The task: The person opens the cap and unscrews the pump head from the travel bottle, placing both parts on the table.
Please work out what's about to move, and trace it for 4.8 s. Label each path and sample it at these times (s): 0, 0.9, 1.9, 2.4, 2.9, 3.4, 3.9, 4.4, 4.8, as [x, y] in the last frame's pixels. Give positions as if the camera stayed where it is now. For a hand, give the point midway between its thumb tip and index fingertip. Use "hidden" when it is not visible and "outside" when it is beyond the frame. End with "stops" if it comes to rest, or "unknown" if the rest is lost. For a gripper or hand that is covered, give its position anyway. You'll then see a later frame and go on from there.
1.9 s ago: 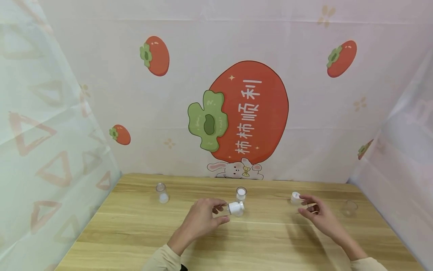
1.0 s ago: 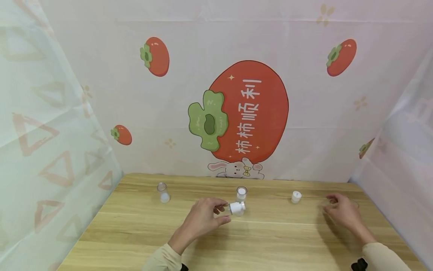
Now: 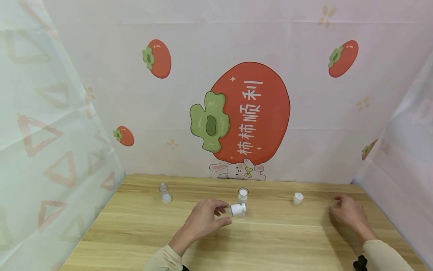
clear travel bottle body: [225, 212] [226, 211] [233, 213] [238, 215] [242, 216] stops
white pump head: [238, 209] [240, 208] [248, 211] [254, 213] [256, 214] [257, 216] stops
left hand: [227, 216] [229, 216] [237, 218] [243, 220] [244, 220] [245, 219] [245, 218] [246, 220] [247, 222]
right hand: [331, 203] [325, 198] [281, 202] [266, 207] [257, 211] [251, 216] stops

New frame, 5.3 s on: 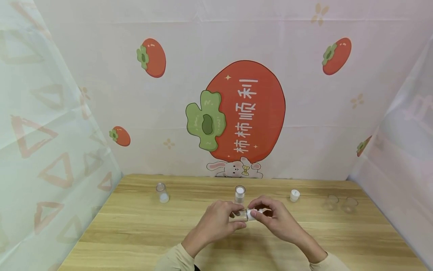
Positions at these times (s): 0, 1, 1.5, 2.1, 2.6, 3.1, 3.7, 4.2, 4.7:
clear travel bottle body: [239, 215] [238, 214] [238, 214] [238, 214] [238, 214] [234, 212] [229, 210] [225, 210] [223, 209]
white pump head: [254, 215] [254, 212] [255, 213] [255, 212] [259, 211] [270, 207] [281, 201] stops
left hand: [244, 220] [242, 219] [242, 219] [242, 218] [242, 218] [236, 216] [232, 213] [229, 212] [227, 211]
right hand: [247, 212] [247, 215] [248, 213] [247, 215] [250, 213] [260, 206] [275, 202] [277, 200] [279, 199]

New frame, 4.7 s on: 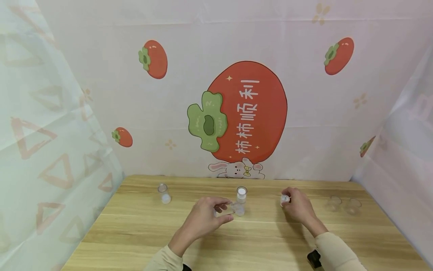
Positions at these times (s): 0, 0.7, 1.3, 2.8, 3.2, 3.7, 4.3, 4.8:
clear travel bottle body: [225, 210] [213, 201] [192, 192] [180, 193] stops
left hand: [229, 212] [217, 201] [195, 192] [178, 191] [178, 189] [184, 180] [208, 185] [226, 195]
right hand: [281, 200] [284, 199] [281, 198] [271, 206] [268, 211] [268, 214] [264, 219] [261, 221]

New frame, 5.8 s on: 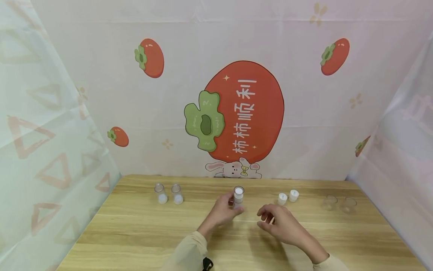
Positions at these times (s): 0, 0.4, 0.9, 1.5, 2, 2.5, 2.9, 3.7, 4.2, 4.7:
clear plastic cap: [239, 192] [240, 193] [241, 189] [248, 197] [254, 204] stops
clear travel bottle body: [237, 207] [237, 208] [232, 202] [230, 201] [236, 204] [237, 208] stops
white pump head: [239, 195] [239, 196] [240, 191] [245, 198] [250, 204] stops
right hand: [255, 221] [254, 220] [255, 219] [250, 212] [247, 208] stops

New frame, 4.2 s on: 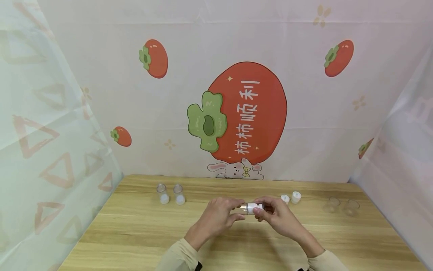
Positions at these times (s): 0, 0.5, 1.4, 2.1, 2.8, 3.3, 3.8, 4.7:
clear plastic cap: [258, 209] [258, 207] [259, 207] [263, 206] [283, 202] [297, 200] [310, 202] [315, 202]
clear travel bottle body: [240, 210] [240, 210] [240, 209] [236, 208] [228, 206] [224, 203] stops
white pump head: [254, 209] [255, 207] [255, 207] [251, 206] [243, 202] [239, 199] stops
left hand: [244, 213] [244, 212] [244, 212] [240, 212] [232, 209] [229, 205] stops
right hand: [249, 210] [249, 208] [250, 210] [253, 207] [275, 202] [292, 202] [305, 202] [314, 202]

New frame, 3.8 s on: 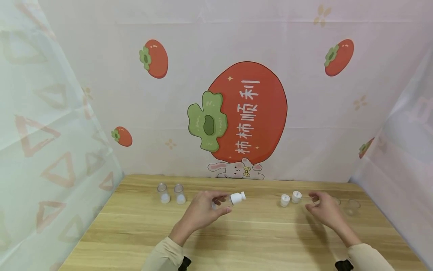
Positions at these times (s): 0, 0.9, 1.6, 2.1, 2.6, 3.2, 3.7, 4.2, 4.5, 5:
clear travel bottle body: [223, 202] [223, 203] [223, 203] [224, 204] [229, 209] [235, 213] [238, 213] stops
white pump head: [237, 197] [239, 198] [238, 199] [239, 200] [244, 206] [250, 211] [253, 211] stops
left hand: [227, 204] [228, 205] [227, 205] [228, 207] [233, 212] [238, 216] [242, 217] stops
right hand: [306, 201] [314, 202] [315, 202] [313, 200] [296, 197] [272, 198] [257, 206] [249, 214] stops

